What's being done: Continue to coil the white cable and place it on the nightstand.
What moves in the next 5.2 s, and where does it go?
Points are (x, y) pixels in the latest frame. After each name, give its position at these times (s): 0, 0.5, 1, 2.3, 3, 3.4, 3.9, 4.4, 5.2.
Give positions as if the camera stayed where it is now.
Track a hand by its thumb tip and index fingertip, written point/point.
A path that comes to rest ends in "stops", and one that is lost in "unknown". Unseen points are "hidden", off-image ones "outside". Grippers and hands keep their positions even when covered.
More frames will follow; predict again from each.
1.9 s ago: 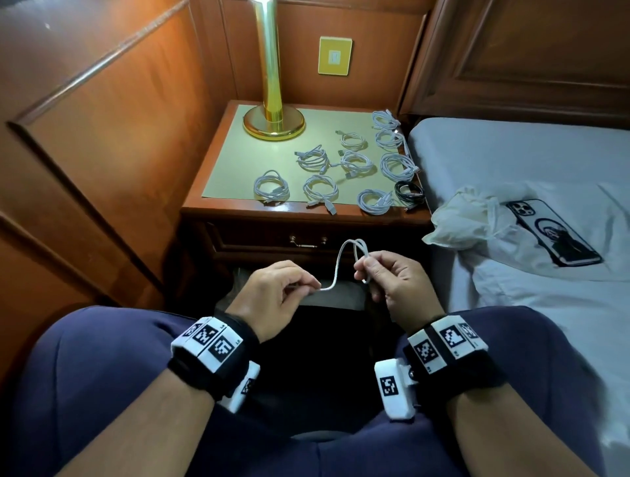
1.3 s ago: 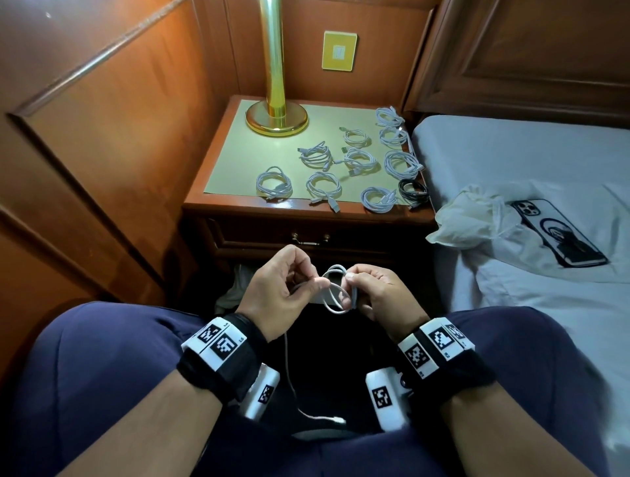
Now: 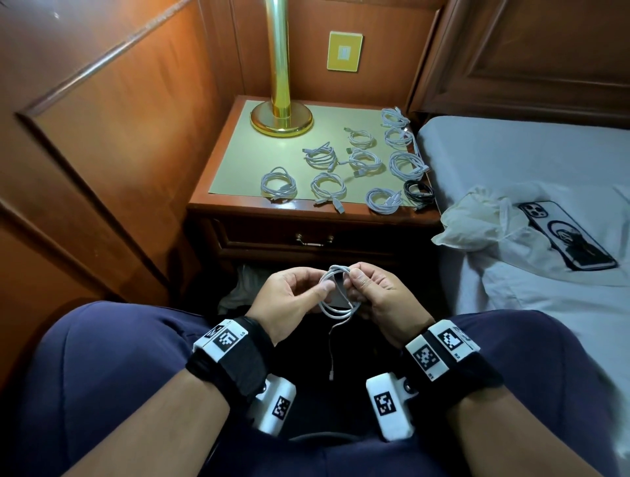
white cable with twisted coil: (338, 293) (327, 292) (331, 285) (412, 244) (389, 252) (353, 284) (341, 299) (345, 299) (332, 289)
left hand: (328, 282)/(331, 281) (316, 286)/(334, 293) (323, 284)/(308, 282) (296, 258)/(289, 262) (312, 288)/(320, 290) (337, 301)/(340, 298) (327, 286)/(322, 292) (310, 275)/(315, 271) (322, 279)/(326, 261)
right hand: (349, 268)/(345, 286) (342, 272)/(336, 290) (343, 270)/(338, 278) (436, 231)/(426, 234) (406, 243)/(395, 248) (362, 267)/(354, 273) (354, 277)/(344, 295) (353, 267)/(348, 292) (340, 269)/(337, 283)

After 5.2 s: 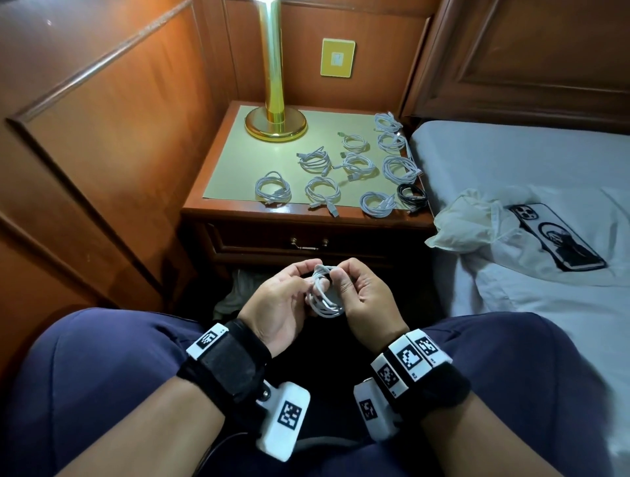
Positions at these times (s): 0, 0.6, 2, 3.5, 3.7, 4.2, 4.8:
white cable with twisted coil: (326, 292) (326, 285) (345, 272) (344, 268) (348, 266) (345, 265) (337, 265)
left hand: (316, 282)/(320, 265) (315, 293)/(307, 272) (317, 299)/(331, 292) (343, 313)/(332, 289) (340, 315)/(326, 310) (322, 306)/(323, 296) (321, 292)/(325, 284)
right hand: (334, 272)/(331, 286) (338, 270)/(338, 284) (366, 252)/(357, 277) (366, 258)/(360, 272) (368, 254)/(363, 266) (363, 259)/(362, 265) (359, 261)/(350, 276)

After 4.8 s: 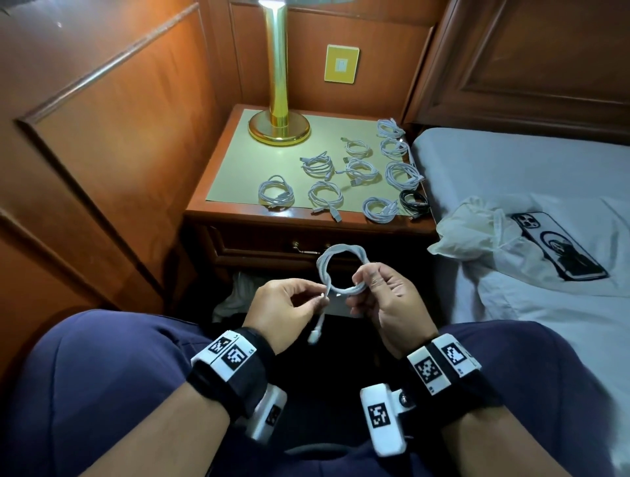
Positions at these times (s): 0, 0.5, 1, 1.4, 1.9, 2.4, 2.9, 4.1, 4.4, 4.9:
white cable with twisted coil: (342, 270) (331, 291) (331, 289) (330, 292) (331, 289) (325, 305) (327, 299) (318, 299) (319, 297) (318, 293)
left hand: (325, 297)/(328, 289) (324, 293)/(325, 270) (323, 299)/(326, 266) (318, 285)/(315, 280) (302, 273)/(302, 268) (312, 284)/(322, 261) (317, 282)/(303, 230) (313, 277)/(325, 273) (313, 274)/(320, 265) (315, 281)/(319, 260)
right hand: (364, 267)/(355, 282) (346, 281)/(341, 296) (347, 275)/(345, 286) (343, 278)/(346, 288) (348, 279)/(352, 287) (333, 294)/(335, 298) (338, 288)/(336, 296) (334, 283)/(331, 289) stops

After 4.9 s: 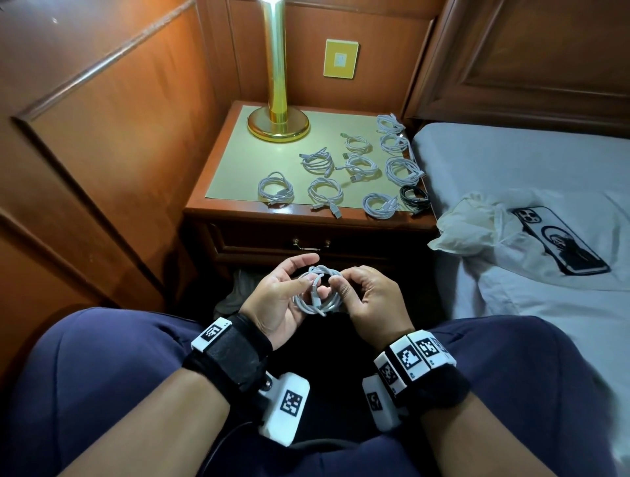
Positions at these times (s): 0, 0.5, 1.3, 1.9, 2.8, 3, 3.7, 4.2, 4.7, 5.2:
white cable with twisted coil: (318, 290) (331, 291) (332, 284) (335, 283) (343, 277) (352, 272) (333, 273) (269, 197) (272, 155) (272, 163)
left hand: (315, 277)/(319, 257) (329, 291)/(329, 270) (313, 281)/(322, 276) (320, 282)/(318, 265) (332, 300)/(325, 308) (337, 296)/(330, 307) (312, 269)/(316, 265) (251, 198)/(248, 199) (261, 156)/(258, 155) (253, 154)/(251, 153)
right hand: (335, 279)/(334, 283) (345, 276)/(342, 283) (347, 273)/(343, 286) (348, 272)/(343, 286) (362, 259)/(359, 267) (372, 256)/(362, 263) (354, 260)/(340, 274) (343, 214)/(338, 223) (311, 169)/(311, 176) (313, 177)/(313, 181)

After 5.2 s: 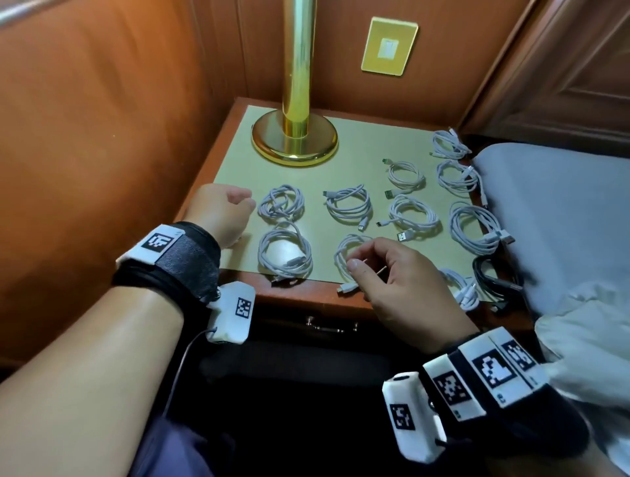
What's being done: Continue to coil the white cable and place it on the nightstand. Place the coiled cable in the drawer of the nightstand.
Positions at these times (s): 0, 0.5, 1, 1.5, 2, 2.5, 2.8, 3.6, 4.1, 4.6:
wooden nightstand drawer: (331, 318) (331, 318) (331, 318) (341, 323) (332, 324) (329, 371) (340, 372) (336, 365) (334, 379) (324, 464)
left hand: (254, 195)/(252, 190) (321, 278)/(326, 280) (373, 365)/(361, 334) (383, 344)/(359, 356) (373, 359)/(347, 353) (401, 412)/(372, 410) (358, 354)/(336, 345) (346, 355)/(317, 343) (327, 393)/(312, 372) (308, 476)/(299, 461)
right hand: (350, 258)/(349, 263) (407, 307)/(404, 311) (440, 356)/(447, 361) (440, 346)/(443, 347) (435, 351)/(440, 348) (414, 381)/(417, 349) (396, 382)/(400, 344) (386, 372)/(388, 349) (386, 397)/(387, 358) outside/(386, 443)

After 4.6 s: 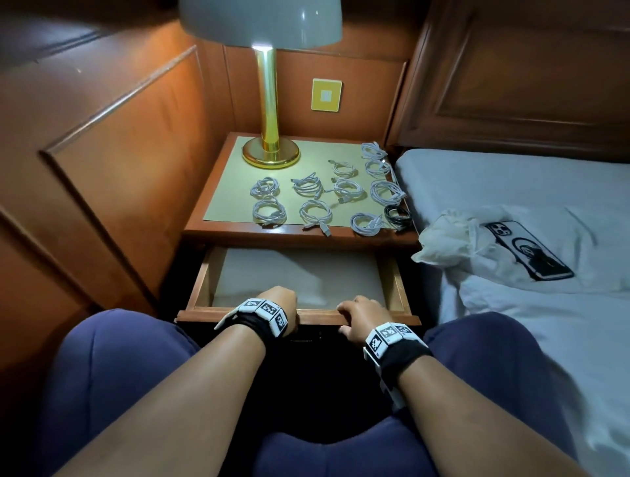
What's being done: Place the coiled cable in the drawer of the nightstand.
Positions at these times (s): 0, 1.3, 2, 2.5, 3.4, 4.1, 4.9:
white cable with twisted coil: (265, 188) (265, 188) (265, 188) (265, 188) (265, 188) (266, 187) (276, 203)
round coiled white cable: (269, 212) (270, 213) (265, 248) (248, 291) (238, 312) stops
coiled white cable with protruding USB plug: (316, 214) (314, 213) (297, 229) (288, 296) (276, 308) stops
thick coil of white cable: (366, 223) (366, 223) (366, 223) (366, 223) (361, 221) (362, 227) (337, 230)
wooden nightstand drawer: (301, 324) (294, 342) stops
left hand: (291, 322)/(285, 321) (274, 228)/(269, 214) (258, 263)/(252, 255) (234, 297)/(232, 283) (262, 214)/(251, 206) (274, 208)/(267, 188) (286, 213)/(274, 184)
right hand: (337, 328)/(337, 309) (312, 231)/(320, 213) (293, 244)/(300, 241) (295, 305)/(297, 298) (341, 221)/(353, 218) (347, 231)/(358, 228) (336, 236)/(338, 238)

